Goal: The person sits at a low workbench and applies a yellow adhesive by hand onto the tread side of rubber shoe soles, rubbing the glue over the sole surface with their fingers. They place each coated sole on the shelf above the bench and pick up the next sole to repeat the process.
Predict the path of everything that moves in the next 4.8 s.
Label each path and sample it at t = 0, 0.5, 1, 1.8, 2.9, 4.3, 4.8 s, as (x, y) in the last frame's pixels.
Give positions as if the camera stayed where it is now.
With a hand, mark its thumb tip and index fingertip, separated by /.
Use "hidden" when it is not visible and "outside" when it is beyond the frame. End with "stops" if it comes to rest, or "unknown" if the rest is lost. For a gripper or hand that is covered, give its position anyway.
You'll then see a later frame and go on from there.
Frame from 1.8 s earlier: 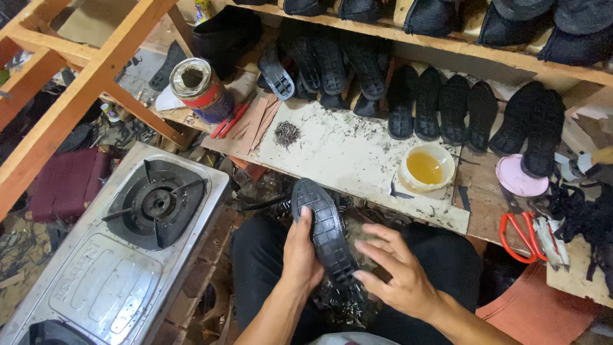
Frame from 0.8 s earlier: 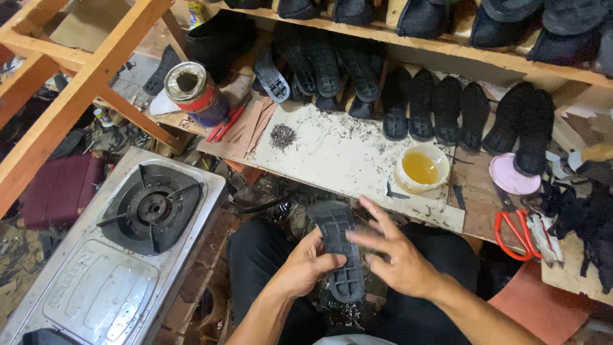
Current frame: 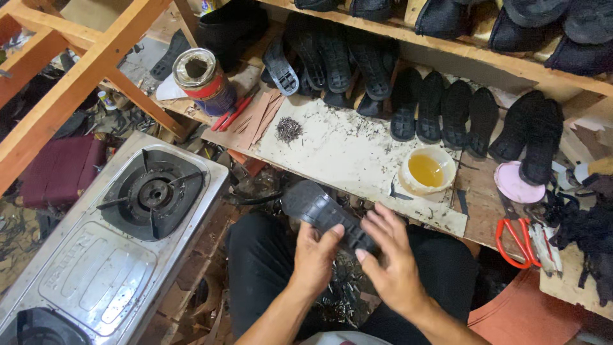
black rubber shoe sole: (328, 218) (382, 250) (337, 240) (350, 248) (331, 247) (329, 218) (344, 249)
left hand: (339, 229)/(332, 209) (355, 264)/(346, 225) (339, 247)/(342, 225) (347, 244)/(356, 220) (336, 259)/(339, 234) (336, 234)/(331, 204) (340, 269)/(352, 227)
right hand: (364, 255)/(363, 227) (392, 248)/(377, 210) (406, 193)/(417, 168) (388, 230)/(369, 212) (414, 193)/(428, 188) (369, 263)/(351, 259) (384, 241)/(368, 231)

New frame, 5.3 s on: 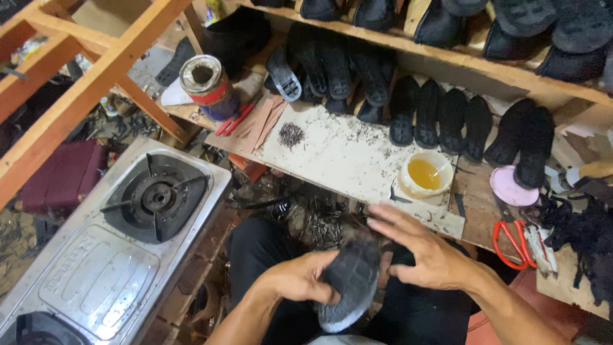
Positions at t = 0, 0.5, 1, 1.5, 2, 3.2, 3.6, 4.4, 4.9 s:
black rubber shoe sole: (351, 283) (344, 287) (353, 230) outside outside outside outside hidden hidden
black rubber shoe sole: (464, 6) (464, 6) (464, 6) (464, 6) (464, 6) (320, 231) (344, 241) (355, 254) (348, 236)
left hand: (333, 302)/(362, 272) (317, 313)/(343, 298) (279, 224)/(296, 213) (203, 143)/(209, 95) (265, 237)/(266, 227) (295, 225)/(304, 215) (318, 244)/(320, 231) (339, 253)/(345, 223) (335, 233)/(337, 211)
right hand: (394, 270)/(370, 225) (384, 295)/(351, 239) (400, 248)/(383, 193) outside outside (353, 277)/(345, 247) (405, 195)/(417, 171) (381, 252)/(363, 248) (369, 256)/(353, 253)

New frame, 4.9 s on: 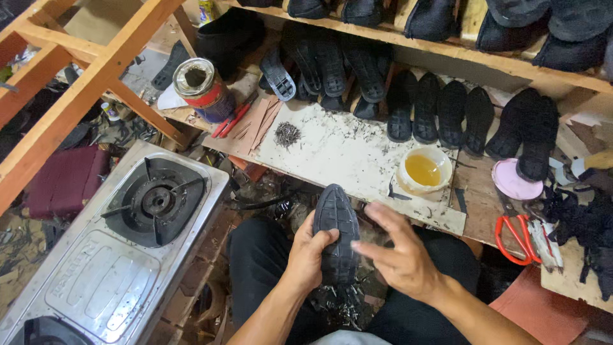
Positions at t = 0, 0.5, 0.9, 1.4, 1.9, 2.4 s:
black rubber shoe sole: (337, 240) (336, 240) (325, 240) (342, 245) (327, 228) (325, 219)
left hand: (333, 232)/(336, 210) (335, 245)/(337, 224) (329, 259)/(328, 225) (343, 263)/(345, 220) (335, 252)/(336, 217) (338, 233)/(329, 202)
right hand: (368, 255)/(352, 252) (369, 244)/(367, 212) (414, 193)/(427, 178) (374, 263)/(357, 249) (366, 263)/(350, 261) (367, 264)/(348, 260)

